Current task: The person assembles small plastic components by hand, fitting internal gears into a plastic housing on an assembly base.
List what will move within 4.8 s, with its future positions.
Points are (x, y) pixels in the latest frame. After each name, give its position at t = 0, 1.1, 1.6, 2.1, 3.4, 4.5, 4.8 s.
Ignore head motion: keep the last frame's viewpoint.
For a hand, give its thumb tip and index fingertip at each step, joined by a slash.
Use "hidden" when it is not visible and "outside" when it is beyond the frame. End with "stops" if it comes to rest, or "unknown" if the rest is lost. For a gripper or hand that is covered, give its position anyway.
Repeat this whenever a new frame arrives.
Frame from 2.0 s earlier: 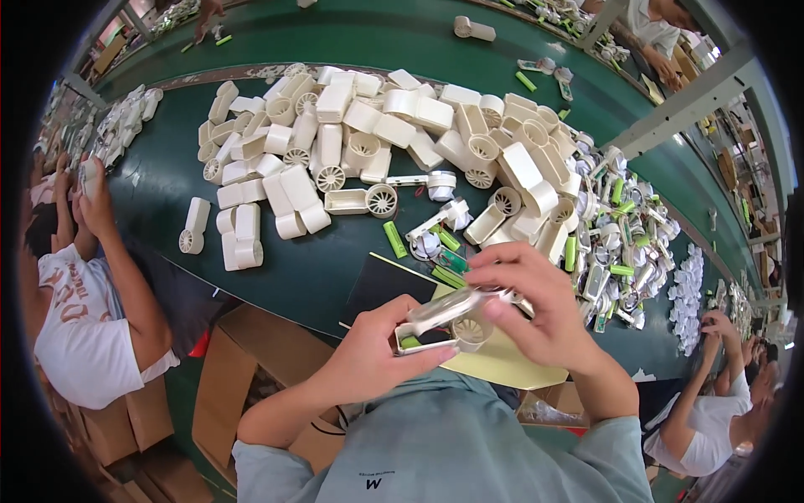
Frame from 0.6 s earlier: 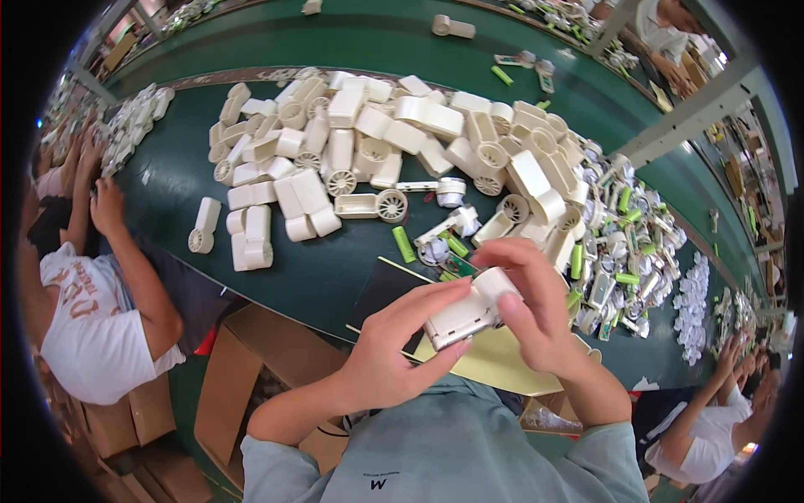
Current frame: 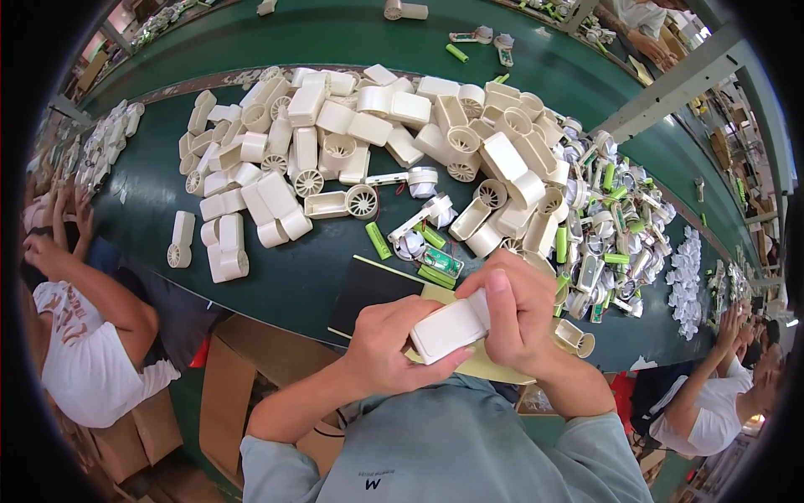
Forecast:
cream plastic fan housing: (457, 326) (495, 320) (503, 335) (497, 317) (518, 59) stops
cream plastic fan housing: (394, 104) (394, 104) (394, 104) (394, 104) (394, 104) (439, 318) (441, 332)
fan motor faceplate with green battery: (505, 49) (505, 49) (505, 49) (505, 49) (472, 31) (506, 273) (506, 277)
left hand: (467, 353)/(450, 312) (486, 345)/(477, 287) (490, 345)/(485, 309) (493, 334)/(483, 293) (391, 142)/(376, 84) (455, 267)/(474, 272) (443, 289)/(470, 285)
right hand: (493, 275)/(468, 291) (526, 289)/(503, 285) (551, 296)/(502, 306) (538, 288)/(504, 287) (466, 21)/(473, 14) (497, 286)/(522, 229) (492, 295)/(525, 243)

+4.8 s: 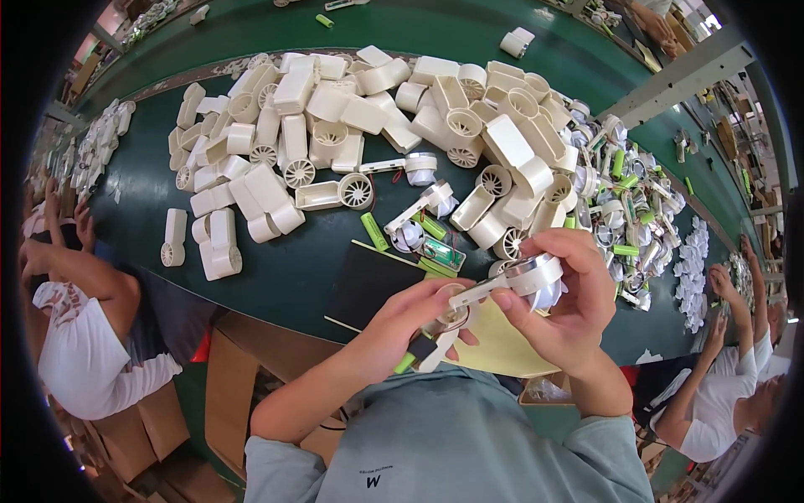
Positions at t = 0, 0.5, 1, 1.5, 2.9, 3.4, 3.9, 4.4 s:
cream plastic fan housing: (442, 329) (453, 314) (447, 306) (446, 299) (432, 303) (440, 322) (438, 341) (433, 344)
fan motor faceplate with green battery: (513, 280) (511, 287) (530, 293) (536, 309) (519, 323) (513, 320) (442, 313) (432, 320)
left hand: (445, 285)/(474, 279) (441, 316)/(450, 263) (445, 336)/(450, 271) (435, 330)/(441, 262) (441, 331)/(431, 264) (440, 333)/(445, 265) (440, 336)/(455, 327) (443, 352)/(455, 294)
right hand: (496, 294)/(533, 238) (501, 299)/(537, 247) (525, 299)/(573, 250) (532, 321)/(582, 291) (514, 346)/(556, 321) (510, 346)/(552, 314) (491, 335)/(481, 308) (480, 336)/(475, 312)

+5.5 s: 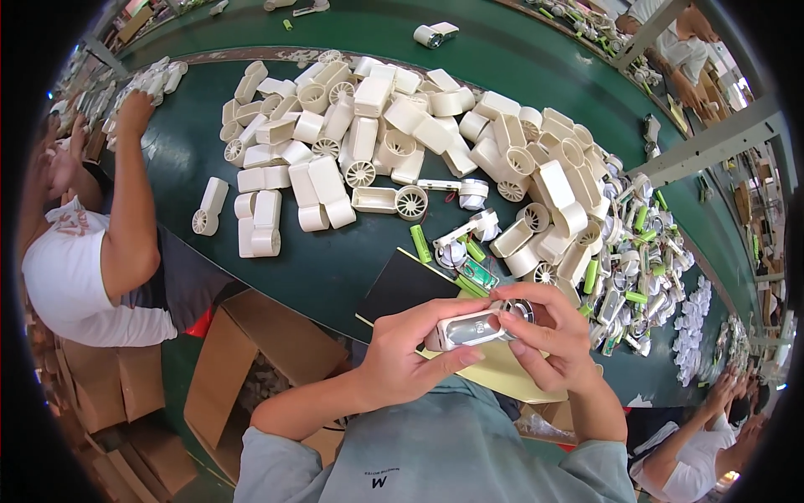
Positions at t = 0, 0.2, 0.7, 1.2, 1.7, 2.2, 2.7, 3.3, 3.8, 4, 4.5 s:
cream plastic fan housing: (467, 334) (463, 335) (535, 325) (536, 304) (594, 328) (626, 339) (645, 305) (649, 64) stops
fan motor faceplate with green battery: (487, 326) (488, 321) (493, 351) (520, 333) hidden hidden hidden hidden hidden hidden hidden
cream plastic fan housing: (563, 199) (563, 199) (563, 199) (563, 199) (563, 199) (563, 199) (563, 199) (563, 199) (544, 186) (525, 201) (451, 303)
fan motor faceplate with green battery: (651, 148) (651, 148) (651, 148) (651, 148) (651, 148) (651, 148) (651, 148) (608, 123) (591, 115) (596, 102) (593, 292)
left hand: (476, 347)/(480, 301) (483, 349)/(485, 298) (503, 362)/(501, 307) (497, 334)/(488, 321) (510, 359)/(518, 318) (518, 370)/(515, 329) (504, 340)/(503, 278) (568, 220)/(546, 149) (563, 210)/(547, 161) (545, 223)/(527, 162) (446, 296)/(454, 271)
right hand: (516, 338)/(495, 321) (519, 334)/(497, 319) (525, 293)/(517, 300) (552, 302)/(517, 287) (574, 332)/(548, 319) (565, 333)/(551, 323) (545, 348)/(551, 279) (591, 103)/(602, 88) (591, 116)/(604, 109) (609, 98)/(613, 93) (625, 347)/(612, 227)

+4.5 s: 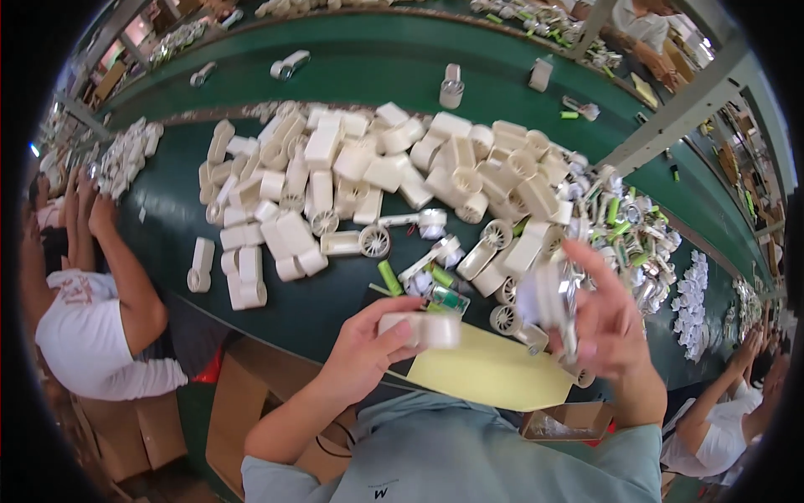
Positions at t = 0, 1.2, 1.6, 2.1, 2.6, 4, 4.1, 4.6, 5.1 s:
cream plastic fan housing: (421, 331) (444, 350) (432, 390) (370, 315) (394, 302) (432, 356) (427, 364) (429, 358) (440, 383)
fan motor faceplate with green battery: (553, 302) (515, 319) (465, 323) (333, 315) (351, 298) (402, 327) (409, 328) (420, 327) (430, 326)
left hand: (412, 326)/(419, 300) (437, 361)/(452, 322) (433, 393)/(458, 363) (372, 320)/(363, 281) (396, 312)/(384, 275) (415, 371)/(433, 344) (414, 378)/(437, 344) (420, 377)/(437, 340) (435, 388)/(456, 361)
right hand: (583, 355)/(562, 234) (479, 342)/(514, 278) (456, 317)/(463, 268) (430, 349)/(431, 331) (423, 342)/(433, 325) (462, 378)/(451, 366) (445, 378)/(432, 369) (444, 382)/(434, 371) (452, 388)/(450, 381)

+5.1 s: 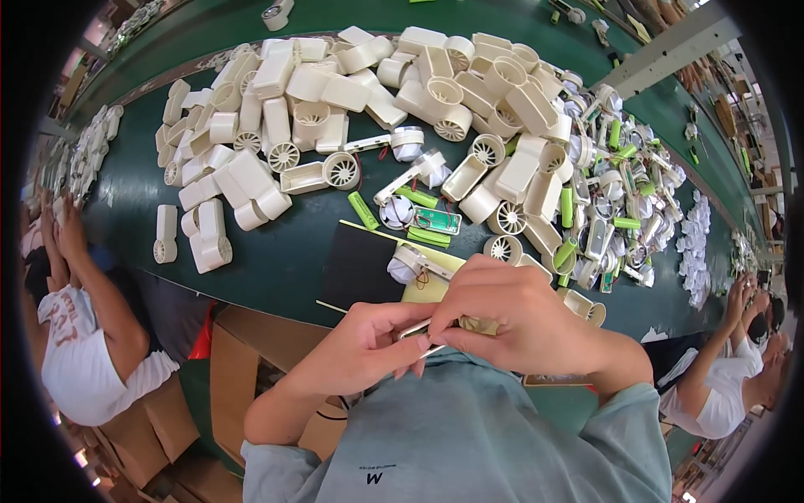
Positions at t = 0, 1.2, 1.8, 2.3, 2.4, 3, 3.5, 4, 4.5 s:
cream plastic fan housing: (433, 332) (430, 356) (419, 322) (416, 316) (416, 313) (407, 315) (429, 293) (441, 304) (458, 314)
fan motor faceplate with green battery: (417, 264) (448, 296) (434, 293) (434, 292) (435, 290) (437, 289) (439, 316) hidden hidden
left hand: (428, 339)/(451, 305) (417, 355)/(445, 311) (441, 333)/(435, 297) (426, 321)/(419, 285) (426, 320)/(422, 284) (429, 317)/(423, 280) (442, 325)/(425, 281) (458, 332)/(441, 277) (475, 335)/(450, 278)
right hand: (448, 339)/(445, 331) (467, 296)/(431, 269) (461, 307)/(444, 261) (454, 319)/(436, 266) (455, 319)/(437, 269) (462, 310)/(439, 264) (454, 256)/(434, 255) (485, 253)/(453, 266) (501, 274)/(467, 273)

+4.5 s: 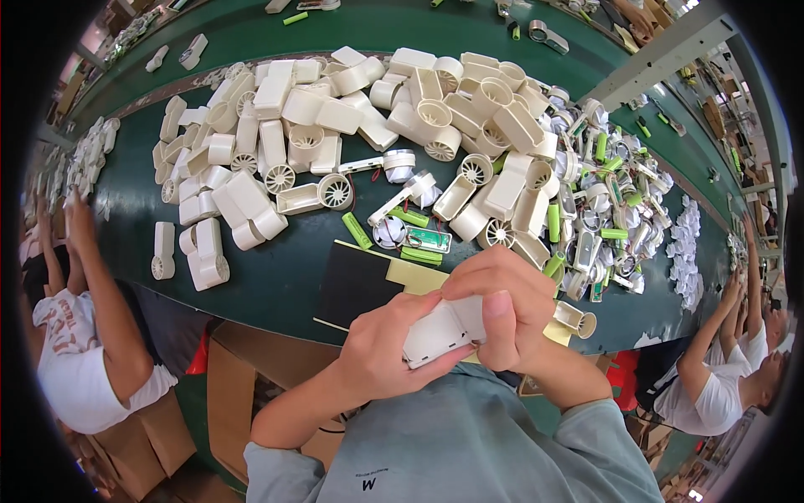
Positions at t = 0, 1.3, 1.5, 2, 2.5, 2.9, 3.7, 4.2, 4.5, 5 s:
cream plastic fan housing: (448, 329) (474, 327) (475, 333) (479, 334) (478, 285) (542, 3) (533, 12) stops
cream plastic fan housing: hidden hidden hidden hidden (430, 124) (430, 124) (433, 114) (388, 263) (388, 269) (377, 233)
fan motor faceplate with green battery: hidden outside outside outside outside outside outside (382, 16) (399, 8) (497, 2)
left hand: (467, 348)/(441, 295) (474, 344)/(463, 306) (471, 348)/(453, 299) (471, 355)/(460, 308) (465, 316)/(446, 254) (423, 175)/(406, 119) (423, 167)/(428, 116) (367, 104)/(349, 63) (411, 370)/(404, 338) (343, 239)/(386, 224)
right hand: (488, 291)/(457, 290) (532, 306)/(490, 295) (530, 299)/(489, 291) (534, 298)/(497, 296) (496, 305)/(488, 247) (541, 35)/(553, 20) outside (397, 18)/(411, 4) (408, 10)/outside (533, 40)/outside

